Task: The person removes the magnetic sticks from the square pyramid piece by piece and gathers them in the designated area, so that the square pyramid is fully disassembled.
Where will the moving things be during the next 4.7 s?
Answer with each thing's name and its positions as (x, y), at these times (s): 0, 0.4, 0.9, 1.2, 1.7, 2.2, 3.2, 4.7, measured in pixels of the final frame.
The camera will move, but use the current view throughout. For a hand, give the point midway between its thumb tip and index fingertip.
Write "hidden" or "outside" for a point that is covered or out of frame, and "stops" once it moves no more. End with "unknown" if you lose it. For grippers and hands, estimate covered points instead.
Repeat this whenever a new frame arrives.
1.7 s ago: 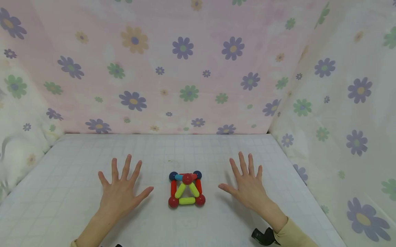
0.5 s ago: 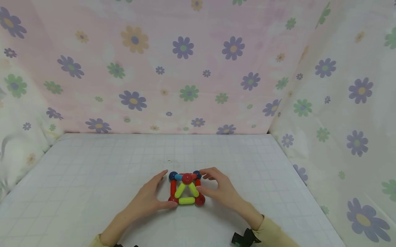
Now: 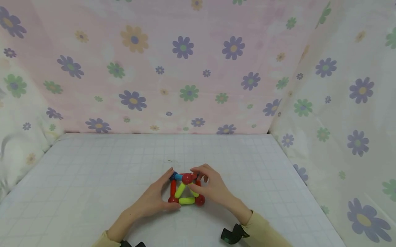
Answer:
red magnetic ball: (187, 178) (187, 178) (187, 179) (187, 178) (187, 178) (188, 178) (197, 177) (217, 177)
yellow-green magnetic stick: (194, 192) (194, 192) (194, 192) (194, 192) (194, 192) (194, 192) (198, 192) (207, 188)
right hand: (192, 179) (188, 181) (186, 181) (186, 182) (186, 182) (186, 181) (195, 180) (218, 179)

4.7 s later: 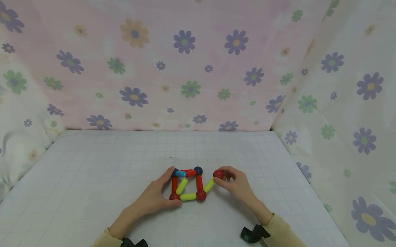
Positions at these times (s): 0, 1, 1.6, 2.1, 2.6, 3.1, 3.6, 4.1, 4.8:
red magnetic ball: (218, 175) (219, 172) (217, 166) (216, 161) (215, 153) (214, 148) stops
right hand: (220, 177) (220, 174) (220, 169) (218, 163) (218, 155) (218, 148) stops

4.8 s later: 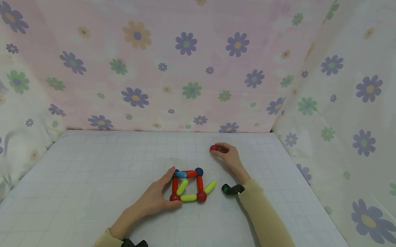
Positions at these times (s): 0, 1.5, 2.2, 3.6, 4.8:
right hand: (217, 148) (215, 166) (209, 187) (210, 194) (213, 187)

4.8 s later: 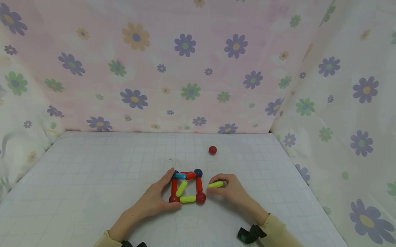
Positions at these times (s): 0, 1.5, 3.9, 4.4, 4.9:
yellow-green magnetic stick: (215, 185) (221, 156) stops
right hand: (212, 187) (224, 157) (226, 158) stops

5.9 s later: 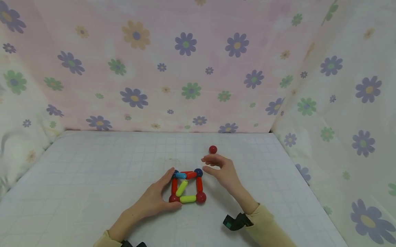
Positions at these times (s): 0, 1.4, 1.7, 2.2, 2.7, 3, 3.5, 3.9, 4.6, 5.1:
red magnetic stick: (191, 176) (191, 175) (191, 175) (191, 175) (192, 175) (194, 175) (201, 175) (207, 173) (210, 173) (210, 174)
right hand: (206, 164) (197, 176) (196, 176) (197, 176) (197, 176) (197, 176) (201, 176) (205, 175) stops

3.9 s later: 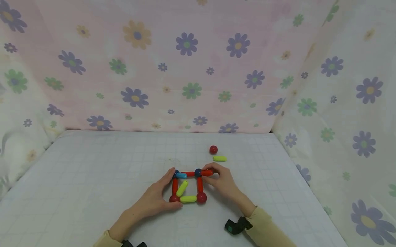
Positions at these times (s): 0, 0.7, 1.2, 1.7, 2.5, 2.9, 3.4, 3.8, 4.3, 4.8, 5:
red magnetic stick: (207, 173) (210, 173) (211, 174) (211, 175) (211, 174) (213, 173) (215, 171) (217, 167) (220, 164) (224, 162) (225, 162)
right hand: (206, 175) (207, 174) (207, 176) (207, 176) (207, 176) (209, 175) (211, 172) (215, 168) (221, 164) (226, 162) (228, 162)

